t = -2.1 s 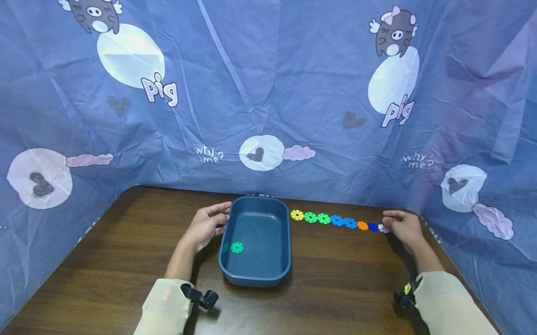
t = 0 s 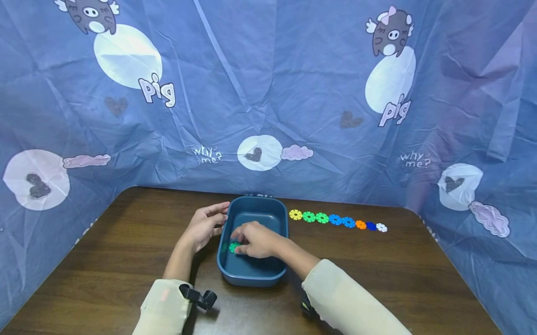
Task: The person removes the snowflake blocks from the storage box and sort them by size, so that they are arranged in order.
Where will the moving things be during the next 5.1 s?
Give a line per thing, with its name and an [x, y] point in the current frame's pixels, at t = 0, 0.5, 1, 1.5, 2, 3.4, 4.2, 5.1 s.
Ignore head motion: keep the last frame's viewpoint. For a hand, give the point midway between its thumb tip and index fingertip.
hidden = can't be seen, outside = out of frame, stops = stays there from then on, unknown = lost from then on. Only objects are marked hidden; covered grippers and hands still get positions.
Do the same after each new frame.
teal-green snowflake block: [234, 248] [236, 248] [237, 248] [242, 242] [261, 220] [351, 210] [388, 224] [395, 228]
right hand: [232, 241] [232, 244] [234, 245] [240, 238] [258, 215] [344, 207] [382, 221] [390, 224]

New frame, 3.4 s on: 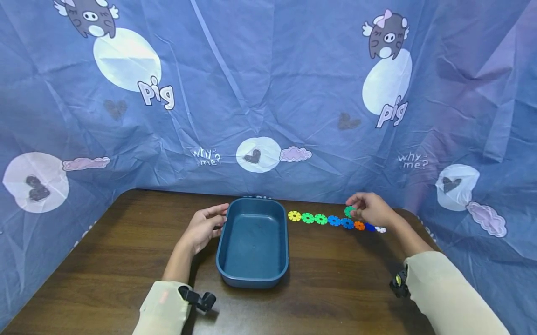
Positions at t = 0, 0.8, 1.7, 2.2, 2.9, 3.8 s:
teal-green snowflake block: [350, 211] [387, 225] [394, 229] stops
right hand: [343, 208] [381, 222] [389, 225] stops

